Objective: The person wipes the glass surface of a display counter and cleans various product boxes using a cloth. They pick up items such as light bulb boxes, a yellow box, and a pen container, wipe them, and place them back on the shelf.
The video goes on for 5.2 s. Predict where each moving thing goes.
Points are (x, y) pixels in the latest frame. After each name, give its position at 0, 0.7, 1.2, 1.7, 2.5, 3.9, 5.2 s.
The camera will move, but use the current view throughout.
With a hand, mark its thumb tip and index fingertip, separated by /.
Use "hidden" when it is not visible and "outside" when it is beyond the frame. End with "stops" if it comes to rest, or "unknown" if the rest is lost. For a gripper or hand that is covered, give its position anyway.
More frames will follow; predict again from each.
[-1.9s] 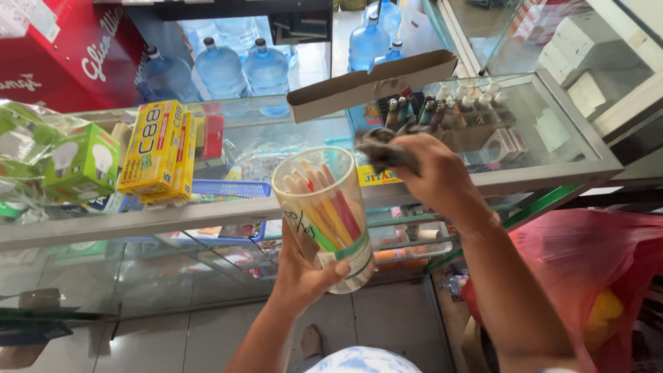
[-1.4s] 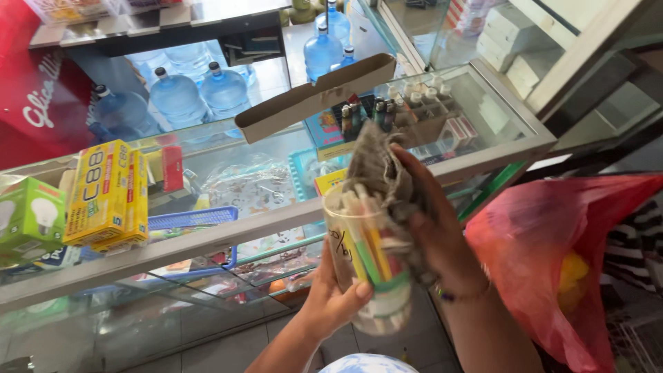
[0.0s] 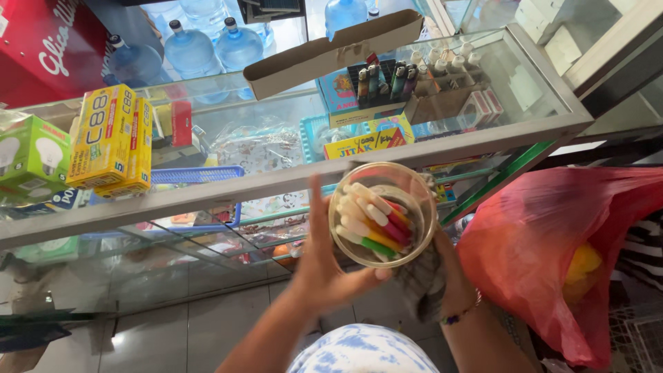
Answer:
clear plastic pen container: (381, 218) (318, 195) (332, 230) (378, 249) (318, 292) (410, 171) (405, 144)
checkered cloth: (423, 278) (360, 246) (377, 298) (425, 235) (350, 83) hidden hidden
yellow JITAK box: (369, 140) (369, 140) (369, 140) (369, 140) (369, 140) (369, 140) (348, 130)
left hand: (388, 275)/(338, 189) (326, 240)/(290, 182) (376, 264)/(331, 206) (406, 294)/(361, 222) (270, 334)/(305, 244) (374, 227)/(364, 188) (343, 142)/(329, 114)
right hand: (423, 223)/(387, 224) (351, 272)/(376, 222) (384, 257)/(370, 246) (426, 262)/(435, 225) (348, 108)/(362, 60) (390, 184)/(435, 166) (397, 149)/(431, 138)

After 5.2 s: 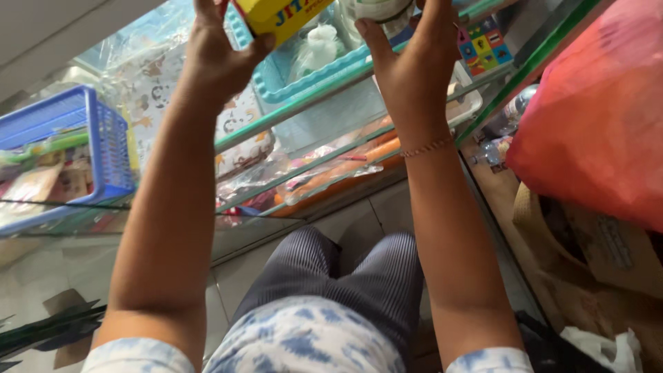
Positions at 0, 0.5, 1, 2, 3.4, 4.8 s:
clear plastic pen container: (381, 12) outside outside outside stops
long narrow cardboard box: outside outside outside outside outside (322, 152)
yellow JITAK box: (282, 15) outside outside stops
left hand: (272, 40)/outside (267, 23)/outside (218, 232)/(200, 168) outside outside (147, 249)/(99, 204)
right hand: (361, 26)/outside (371, 22)/outside outside outside unknown

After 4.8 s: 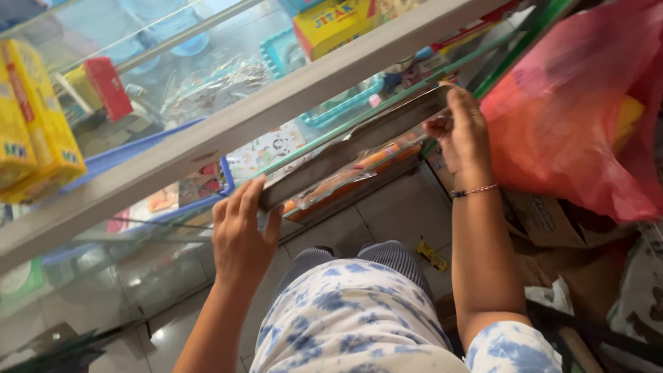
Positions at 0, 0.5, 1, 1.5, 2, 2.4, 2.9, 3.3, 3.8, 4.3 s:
long narrow cardboard box: (357, 145) (325, 93) (306, 100) (278, 42) (283, 47) (281, 36) (273, 22) stops
yellow C88 box: (10, 119) (10, 119) (10, 119) (10, 119) (10, 119) (10, 119) (10, 119) (1, 110) (167, 33) (192, 129)
yellow C88 box: (43, 122) (43, 122) (43, 122) (43, 122) (43, 122) (43, 122) (43, 122) (20, 88) (179, 56) (191, 41)
left hand: (279, 208)/(259, 176) (297, 209)/(269, 170) (289, 214)/(265, 178) (286, 211)/(259, 177) (305, 185)/(287, 151) (311, 199)/(295, 164) (38, 276)/outside outside (5, 209)/outside (92, 198)/(50, 83)
right hand: (457, 94)/(448, 93) (393, 138)/(392, 134) (327, 185)/(336, 158) (322, 132)/(327, 121) (329, 129)/(331, 122) (315, 115)/(316, 100) (170, 205)/(153, 192) (6, 207)/outside (191, 105)/(153, 42) (216, 143)/(190, 72)

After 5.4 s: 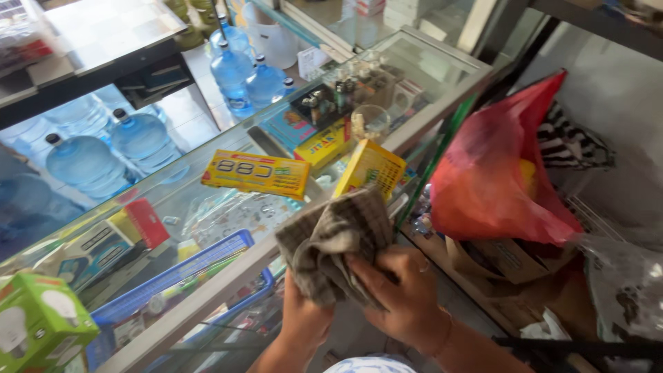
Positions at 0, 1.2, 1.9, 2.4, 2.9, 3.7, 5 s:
checkered cloth: (334, 247) (455, 221) (474, 228) (538, 168) (462, 266) (489, 178) (461, 253)
yellow C88 box: (365, 181) (413, 271) (438, 203) (472, 219) (410, 212) (456, 253) (405, 194)
left hand: (343, 270)/(324, 229) (437, 287)/(421, 251) (443, 266)/(411, 229) (487, 264)/(455, 226) (432, 226)/(435, 210) (450, 236)/(461, 220) (419, 213)/(416, 189)
right hand: (374, 270)/(374, 243) (456, 259)/(469, 227) (481, 248)/(491, 222) (520, 202)/(529, 162) (462, 294)/(464, 252) (476, 234)/(486, 194) (451, 281)/(461, 245)

